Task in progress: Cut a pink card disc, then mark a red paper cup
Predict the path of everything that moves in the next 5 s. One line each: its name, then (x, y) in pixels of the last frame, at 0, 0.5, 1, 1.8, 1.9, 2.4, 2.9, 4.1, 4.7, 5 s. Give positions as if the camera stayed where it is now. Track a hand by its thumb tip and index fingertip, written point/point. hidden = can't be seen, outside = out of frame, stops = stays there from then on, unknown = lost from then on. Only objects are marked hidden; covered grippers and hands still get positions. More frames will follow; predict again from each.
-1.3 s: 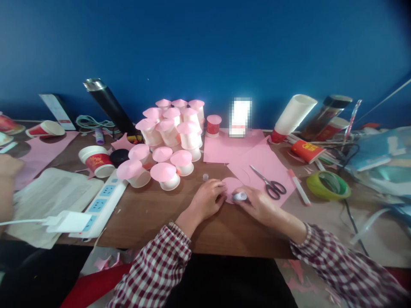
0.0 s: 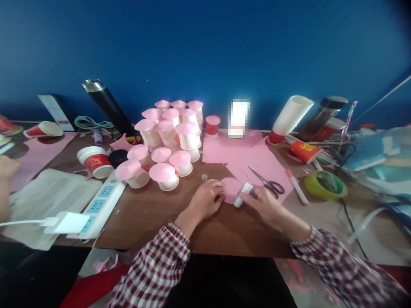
white glue stick: (243, 195) (238, 193) (235, 193) (246, 188) (244, 191) (269, 178) (284, 166) (290, 161) stops
pink card disc: (231, 190) (230, 187) (230, 187) (231, 190) (231, 190) (232, 190) (231, 191) (245, 169) stops
left hand: (224, 195)/(229, 190) (223, 193)/(229, 190) (223, 193)/(229, 190) (224, 193)/(230, 190) (224, 193)/(229, 190) (223, 194)/(229, 191) (224, 194)/(223, 182) (241, 172)/(238, 171) stops
right hand: (240, 194)/(240, 201) (235, 197)/(236, 198) (233, 199)/(233, 199) (242, 191)/(243, 195) (241, 193)/(242, 196) (271, 182)/(269, 177) (283, 167)/(284, 163) (258, 169)/(259, 175) (252, 173)/(256, 180) (253, 171)/(253, 175)

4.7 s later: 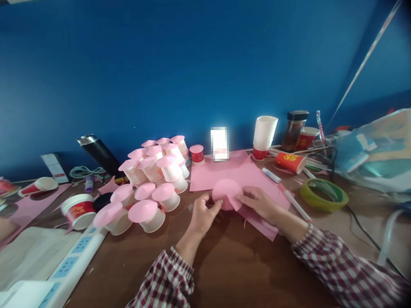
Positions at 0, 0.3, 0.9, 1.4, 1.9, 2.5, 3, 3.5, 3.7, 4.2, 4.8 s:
left hand: (223, 200)/(221, 198) (225, 199)/(223, 197) (226, 198)/(225, 196) (227, 197)/(226, 195) (231, 201)/(226, 194) (230, 200)/(224, 193) (226, 198)/(216, 186) (223, 195)/(212, 186) stops
right hand: (235, 195)/(243, 202) (235, 193)/(238, 198) (234, 192)/(235, 196) (234, 192)/(236, 197) (232, 193)/(235, 196) (230, 201)/(231, 195) (230, 204)/(230, 195) (229, 205)/(228, 198) (227, 207)/(228, 198) stops

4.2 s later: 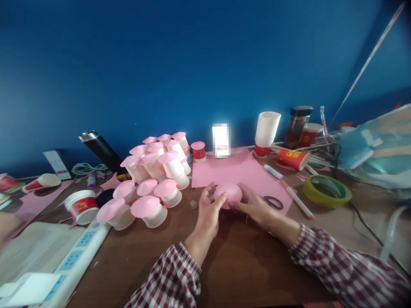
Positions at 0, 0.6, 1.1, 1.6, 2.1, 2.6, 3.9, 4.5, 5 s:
pink card disc: (228, 194) (225, 193) (226, 191) (227, 191) (229, 191) (226, 190) (231, 211) (233, 214) (234, 213)
right hand: (228, 203)/(230, 192) (228, 204)/(230, 191) (231, 198)/(231, 187) (230, 200)/(230, 188) (231, 201)/(232, 188) (233, 199)/(232, 188) (235, 196)/(233, 187) (234, 199)/(232, 189) (236, 200)/(234, 199)

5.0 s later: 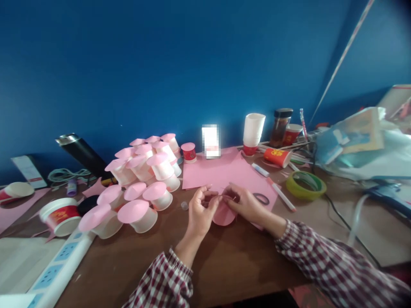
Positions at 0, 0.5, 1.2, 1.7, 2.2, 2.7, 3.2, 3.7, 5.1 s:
pink card disc: (223, 211) (223, 205) (219, 198) (221, 205) (230, 167) (219, 147) (214, 154) (222, 160) (224, 159)
red paper cup with gold print: (277, 157) (277, 157) (277, 157) (277, 157) (277, 157) (277, 157) (277, 157) (277, 157) (272, 151)
left hand: (220, 197)/(212, 186) (218, 199)/(217, 197) (214, 200)/(215, 196) (221, 206)/(223, 202) (219, 199)/(218, 194) (223, 201)/(225, 199) (224, 202)/(226, 201) stops
right hand: (225, 198)/(224, 198) (229, 197)/(228, 197) (251, 204)/(249, 199) (239, 206)/(240, 205) (246, 171)/(248, 171) (233, 156)/(233, 156) (232, 160)/(227, 159) (240, 163)/(231, 159) (270, 154)/(275, 144)

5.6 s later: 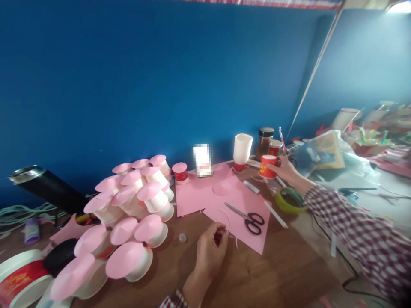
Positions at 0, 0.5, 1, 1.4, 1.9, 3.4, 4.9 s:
red paper cup with white seam: hidden hidden (243, 141) (243, 141) (242, 139) (211, 207) (220, 220)
left hand: (227, 232)/(227, 228) (227, 231)/(228, 229) (226, 231)/(227, 230) (226, 231)/(227, 229) (226, 231)/(227, 229) (204, 220)/(192, 209) (217, 238)/(220, 235)
right hand: (266, 164)/(271, 159) (261, 167)/(266, 154) (249, 145)/(244, 144) (247, 142)/(248, 145) (243, 129)/(251, 134) (225, 218)/(222, 219) (232, 234)/(222, 232)

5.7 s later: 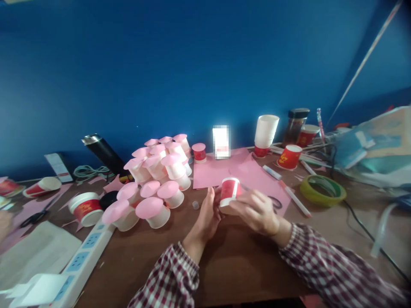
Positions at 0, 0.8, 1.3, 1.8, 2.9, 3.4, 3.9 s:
red paper cup with white seam: (229, 192) (223, 194) (221, 194) (224, 197) (248, 194) stops
white marker with orange cap: (296, 199) (292, 195) hidden hidden (230, 272) (267, 258) (304, 245)
left hand: (216, 189)/(228, 189) (219, 192)/(219, 192) (216, 192)/(217, 191) (222, 195)/(221, 188) (229, 269)/(232, 259) unknown
right hand: (238, 207)/(232, 204) (295, 199)/(288, 194) unknown

